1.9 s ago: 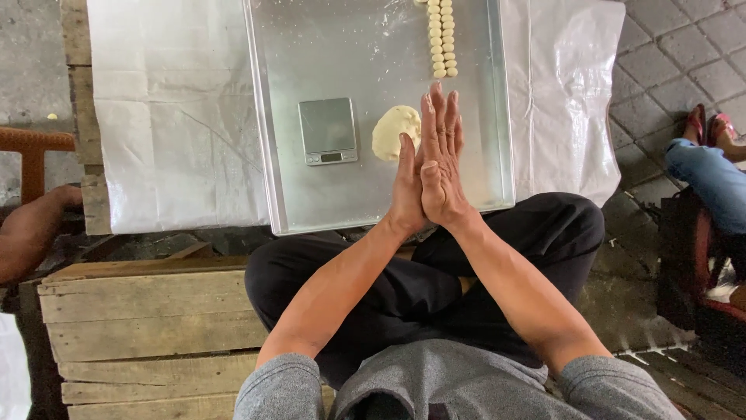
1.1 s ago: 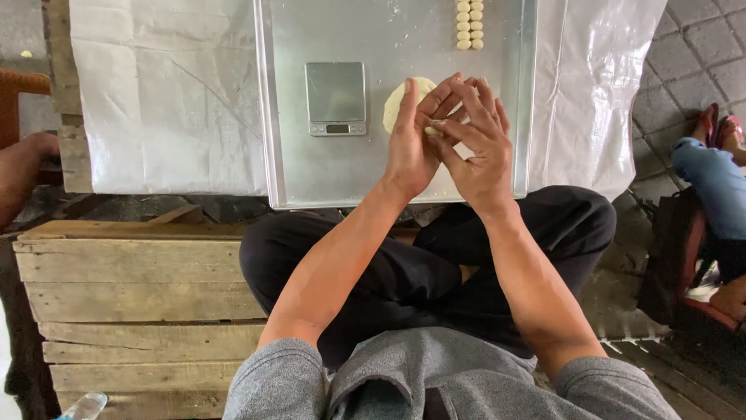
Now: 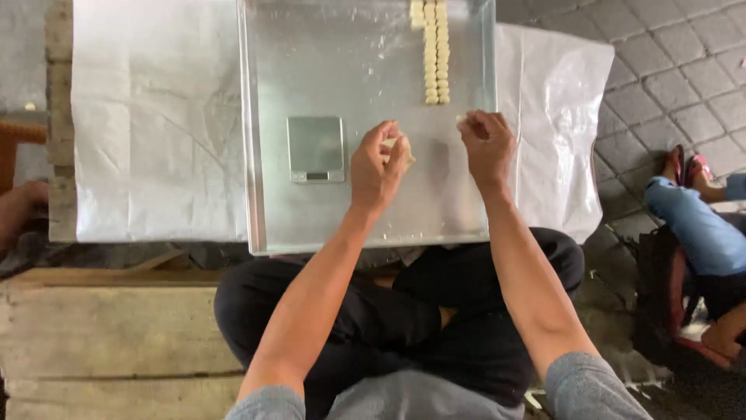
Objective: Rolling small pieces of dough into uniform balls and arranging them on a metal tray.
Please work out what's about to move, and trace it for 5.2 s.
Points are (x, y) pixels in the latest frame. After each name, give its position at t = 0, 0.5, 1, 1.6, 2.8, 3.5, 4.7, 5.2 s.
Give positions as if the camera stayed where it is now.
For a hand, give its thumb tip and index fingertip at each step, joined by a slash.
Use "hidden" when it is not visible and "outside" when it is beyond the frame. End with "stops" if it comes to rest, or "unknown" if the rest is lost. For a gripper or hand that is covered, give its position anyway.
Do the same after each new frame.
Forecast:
small dough ball: (460, 119) (441, 113) stops
small dough ball: hidden hidden hidden hidden (331, 144) (417, 203) (432, 188) (434, 187)
left hand: (405, 140)/(394, 127) (404, 149)/(394, 136) (402, 170)/(388, 135) (397, 177)/(395, 141) (307, 161)/(317, 162) (410, 211)/(413, 203) (429, 188)/(429, 184) (431, 201)/(430, 179)
right hand: (460, 125)/(468, 117) (444, 115)/(447, 110) (443, 142)/(447, 133) (400, 168)/(408, 165) (452, 196)/(446, 191) (418, 208)/(421, 200) (432, 191)/(433, 188) (433, 189)/(434, 188)

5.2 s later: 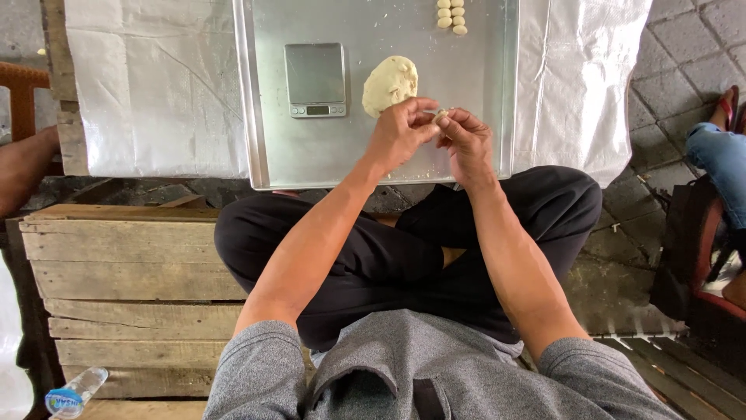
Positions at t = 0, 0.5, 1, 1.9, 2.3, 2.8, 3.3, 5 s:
left hand: (436, 128)/(437, 105) (442, 126)/(436, 118) (434, 115)/(437, 102) (389, 104)/(454, 87) (374, 121)/(424, 86) (418, 110)/(396, 88) (401, 126)/(445, 101) (388, 107)/(435, 78)
right hand: (440, 117)/(441, 116) (452, 115)/(440, 127) (421, 131)/(420, 120) (400, 189)/(410, 113) (393, 185)/(401, 96) (416, 151)/(424, 56) (421, 149)/(423, 59) (414, 138)/(427, 56)

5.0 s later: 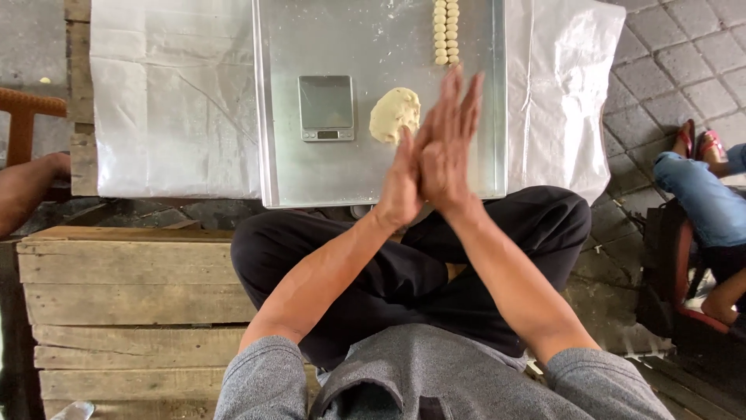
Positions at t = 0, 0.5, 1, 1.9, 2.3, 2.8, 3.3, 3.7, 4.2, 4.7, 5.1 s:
small dough ball: hidden hidden hidden (408, 153) (428, 136) (445, 70) stops
left hand: (405, 129)/(443, 105) (419, 118)/(438, 90) (418, 140)/(444, 123) (387, 111)/(434, 103) (385, 104)/(414, 95) (391, 98)/(414, 97) (398, 99)/(415, 98) (402, 100)/(416, 97) (403, 100)/(417, 97) (404, 98)/(417, 98) (415, 109)/(407, 97)
right hand: (432, 153)/(442, 84) (442, 145)/(454, 84) (443, 129)/(458, 79) (431, 132)/(428, 103) (423, 136)/(426, 125) (447, 75)/(450, 67) (443, 79)/(457, 59) (447, 74)/(451, 69) (460, 72)/(461, 63) (449, 76)/(458, 61) (445, 75)/(459, 61)

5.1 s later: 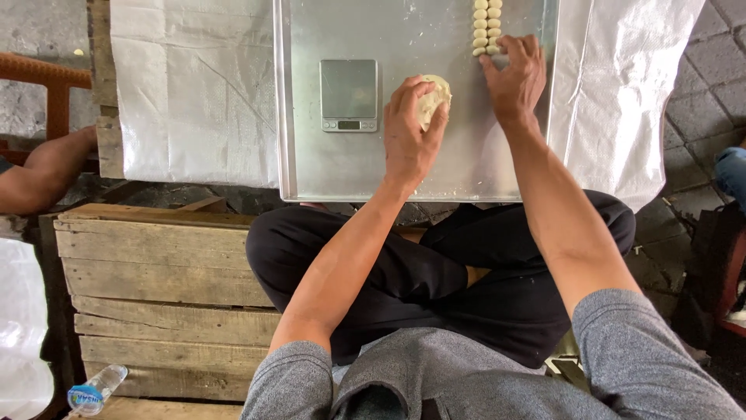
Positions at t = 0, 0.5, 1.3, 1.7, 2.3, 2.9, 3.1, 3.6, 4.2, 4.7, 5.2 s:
small dough piece: hidden hidden hidden (454, 119) (454, 68) (364, 84) (375, 76) (461, 91) (467, 84) (468, 89) (466, 92)
large lump of dough: (427, 103) (432, 104) (440, 94) (435, 90) (437, 81) (437, 81) (437, 81) (437, 81) (443, 80) (441, 62) (441, 62)
left hand: (444, 104)/(436, 89) (424, 134)/(428, 93) (457, 117)/(454, 85) (448, 94)/(440, 68) (451, 74)/(445, 66) (350, 86)/(350, 84) (372, 83)/(371, 80) (455, 86)/(459, 84) (436, 85)/(440, 64) (471, 92)/(476, 79) (469, 93)/(473, 75)
right hand: (482, 58)/(500, 43) (453, 116)/(465, 94) (460, 101)/(465, 96) (454, 115)/(460, 106) (489, 88)/(479, 56) (484, 81)/(475, 69) (465, 90)/(465, 73) (458, 95)/(463, 87) (474, 86)/(473, 76) (474, 91)/(476, 81) (476, 94)/(473, 101)

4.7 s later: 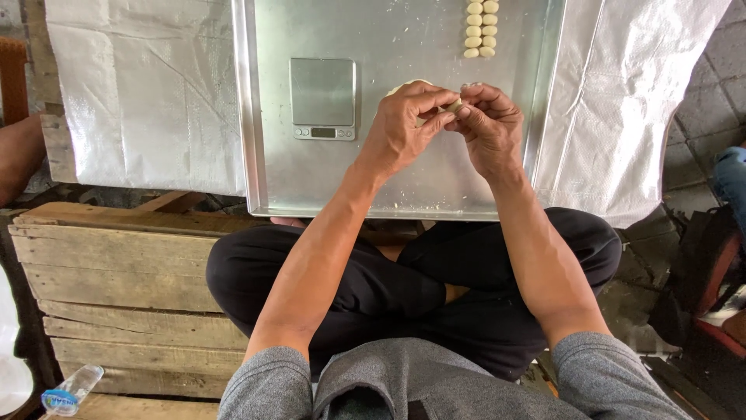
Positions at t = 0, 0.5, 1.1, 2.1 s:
left hand: (455, 114)/(461, 100) (453, 115)/(458, 96) (454, 108)/(453, 118) (458, 138)/(483, 127)
right hand: (461, 106)/(464, 94) (463, 107)/(460, 114) (464, 107)/(464, 106) (469, 162)/(485, 99)

